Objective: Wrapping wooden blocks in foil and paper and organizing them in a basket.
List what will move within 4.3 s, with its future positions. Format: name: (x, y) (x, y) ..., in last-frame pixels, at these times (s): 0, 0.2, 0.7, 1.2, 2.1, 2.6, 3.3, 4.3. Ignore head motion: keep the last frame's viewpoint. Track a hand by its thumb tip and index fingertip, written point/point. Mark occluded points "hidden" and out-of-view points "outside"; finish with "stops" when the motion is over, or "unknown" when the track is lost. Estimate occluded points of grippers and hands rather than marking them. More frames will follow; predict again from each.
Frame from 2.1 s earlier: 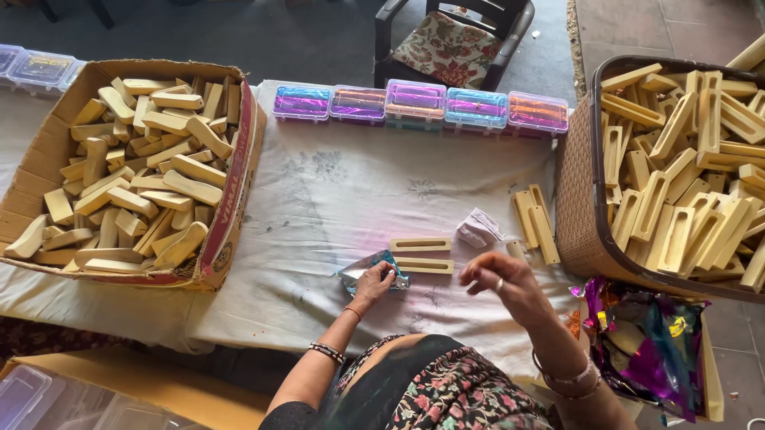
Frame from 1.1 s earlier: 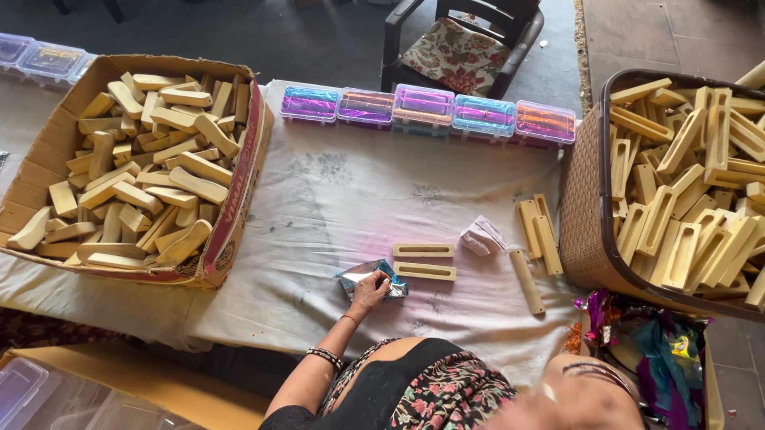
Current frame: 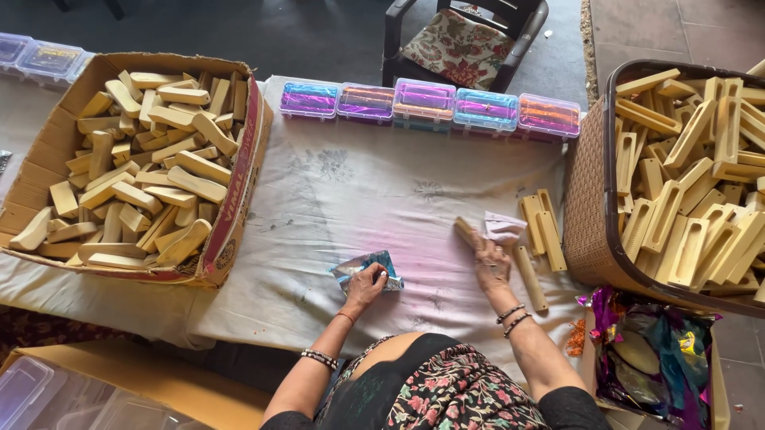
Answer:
blue and silver foil sheet: (367, 269) (372, 259) (395, 254) (428, 243) (424, 264) (423, 250) (414, 226) (416, 239)
slotted wooden block: (471, 232) (494, 236) (501, 245) stops
slotted wooden block: (465, 236) (487, 242) (490, 258) (490, 258) (490, 258) (490, 258) (490, 258) (482, 246)
left hand: (386, 272)/(385, 271) (402, 267)/(402, 265) (426, 253)/(427, 247) (411, 256)/(400, 232) (403, 259)/(405, 248) (400, 248)/(395, 239) (428, 259)/(427, 239) (420, 291)/(429, 268)
right hand: (485, 250)/(475, 227) (494, 255)/(496, 231) (431, 261)/(426, 252) (459, 241)/(456, 235) (418, 267)/(419, 244) (430, 277)/(419, 262) (444, 267)/(438, 263) (485, 257)/(491, 242)

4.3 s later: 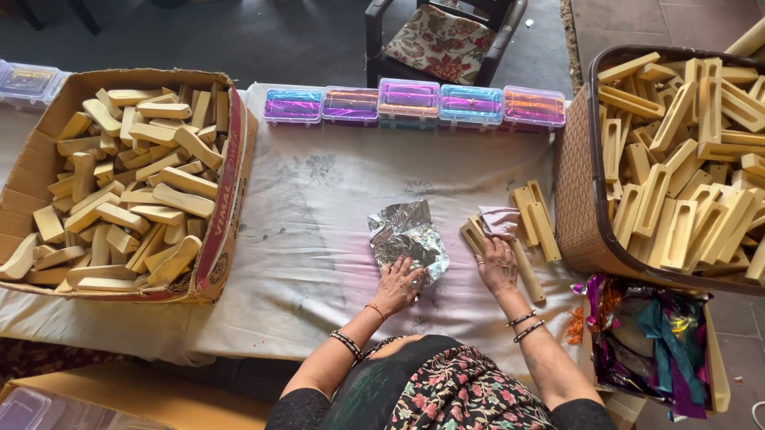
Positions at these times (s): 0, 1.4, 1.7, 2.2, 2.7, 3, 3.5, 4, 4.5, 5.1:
slotted wooden block: (483, 234) (483, 234) (494, 231) (492, 231) (489, 232) (492, 237) (458, 246) (414, 251) (411, 262) (405, 258)
left hand: (416, 292)/(423, 268) (415, 290)/(427, 275) (414, 291)/(427, 276) (415, 291)/(427, 276) (409, 286)/(422, 262) (405, 281)/(419, 261) (411, 286)/(433, 272) (413, 267)/(416, 252) (402, 257)/(401, 248) (398, 270)/(404, 255)
right hand: (477, 253)/(482, 238) (482, 254)/(485, 248) (496, 249)/(500, 243) (486, 251)/(504, 232) (485, 249)/(498, 238) (478, 245)/(497, 232) (455, 256)/(465, 238) (433, 269)/(429, 249) (436, 273)/(430, 256) (424, 272)/(423, 254)

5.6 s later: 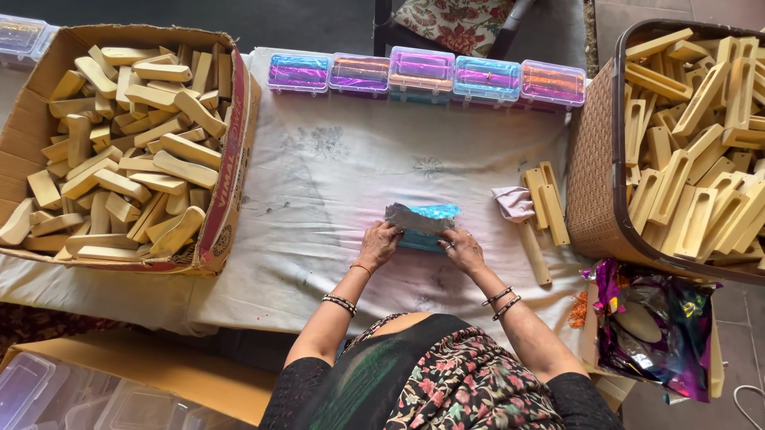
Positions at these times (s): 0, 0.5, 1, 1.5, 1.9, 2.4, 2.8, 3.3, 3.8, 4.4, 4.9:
left hand: (401, 235)/(405, 229) (414, 250)/(421, 240) (408, 249)/(412, 233) (408, 249)/(411, 235) (410, 258)/(409, 245) (404, 248)/(402, 237) (405, 254)/(406, 242) (407, 241)/(415, 231) (410, 229)/(411, 217) (416, 214)/(411, 214) (408, 249)/(409, 237)
right hand: (439, 243)/(438, 234) (437, 243)/(438, 236) (448, 227)/(444, 226) (434, 245)/(434, 233) (434, 257)/(434, 245) (432, 257)/(428, 241) (434, 254)/(430, 241) (438, 243)/(427, 236) (431, 243)/(426, 237) stops

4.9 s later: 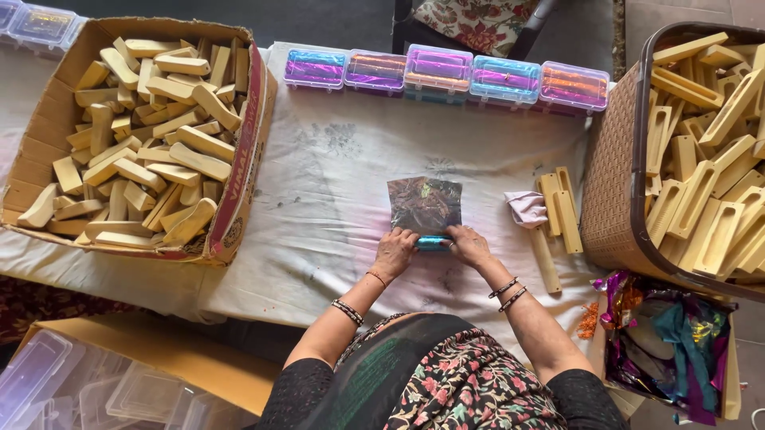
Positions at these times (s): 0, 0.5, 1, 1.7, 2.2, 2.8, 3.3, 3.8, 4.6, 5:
left hand: (417, 250)/(419, 238) (418, 245)/(419, 234) (418, 251)/(415, 238) (410, 245)/(414, 230) (410, 221)/(410, 208) (405, 235)/(413, 222) (401, 249)/(411, 234) (409, 254)/(412, 233) (409, 248)/(414, 229) (411, 244)/(412, 230)
right hand: (443, 241)/(444, 234) (449, 241)/(448, 232) (476, 224)/(470, 227) (440, 243)/(435, 231) (444, 225)/(433, 216) (447, 240)/(434, 225) (444, 244)/(434, 232) (441, 252)/(432, 234) (440, 252)/(434, 234) (444, 242)/(445, 234)

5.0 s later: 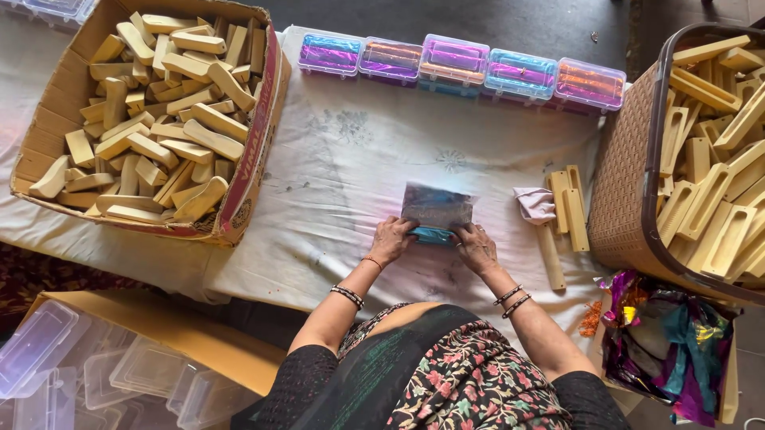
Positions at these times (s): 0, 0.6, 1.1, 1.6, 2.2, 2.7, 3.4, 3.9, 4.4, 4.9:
blue and silver foil sheet: (436, 213) (436, 209) (437, 235) (437, 223) (440, 227) (438, 215) (435, 214) (437, 213) (440, 211) (438, 220)
left hand: (416, 238)/(418, 225) (412, 233)/(421, 213) (418, 251)/(428, 235) (421, 253)/(425, 238) (421, 243)/(425, 240) (422, 243)/(423, 240) (407, 226)/(407, 224) (420, 247)/(425, 238) (420, 246)/(428, 235) (402, 231)/(393, 213)
right hand: (450, 237)/(451, 230) (454, 236)/(452, 226) (455, 256)/(454, 240) (451, 251)/(452, 242) (458, 243)/(459, 236) (463, 245)/(465, 240) (457, 252)/(445, 237) (457, 253)/(447, 236) (453, 255)/(452, 235) (459, 251)/(450, 237)

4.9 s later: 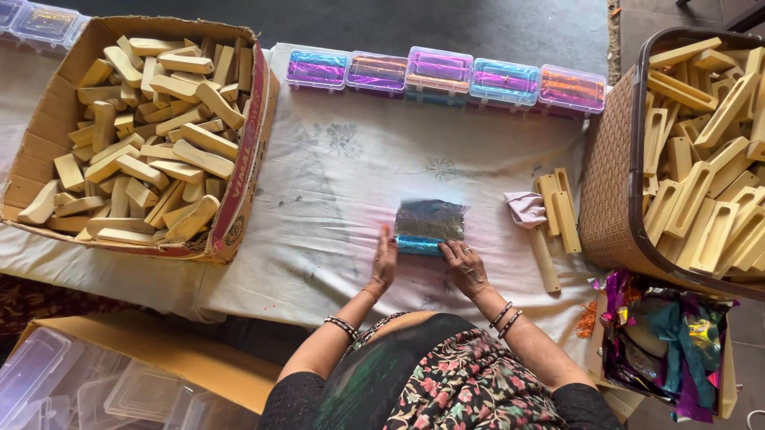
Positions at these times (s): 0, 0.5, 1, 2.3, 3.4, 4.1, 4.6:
blue and silver foil sheet: (428, 226) (428, 230) (430, 232) (426, 213) (425, 203) (426, 222) (426, 230)
left hand: (393, 238)/(384, 221) (410, 255)/(414, 239) (407, 246)/(406, 239) (404, 238)/(408, 220) (405, 214)/(407, 202) (403, 230)/(409, 215) (407, 241)/(409, 220)
right hand: (451, 256)/(441, 242) (451, 256)/(443, 244) (456, 251)/(444, 238) (445, 242)/(441, 226) (440, 220)/(444, 206) (446, 235)/(444, 222) (444, 237)/(445, 229)

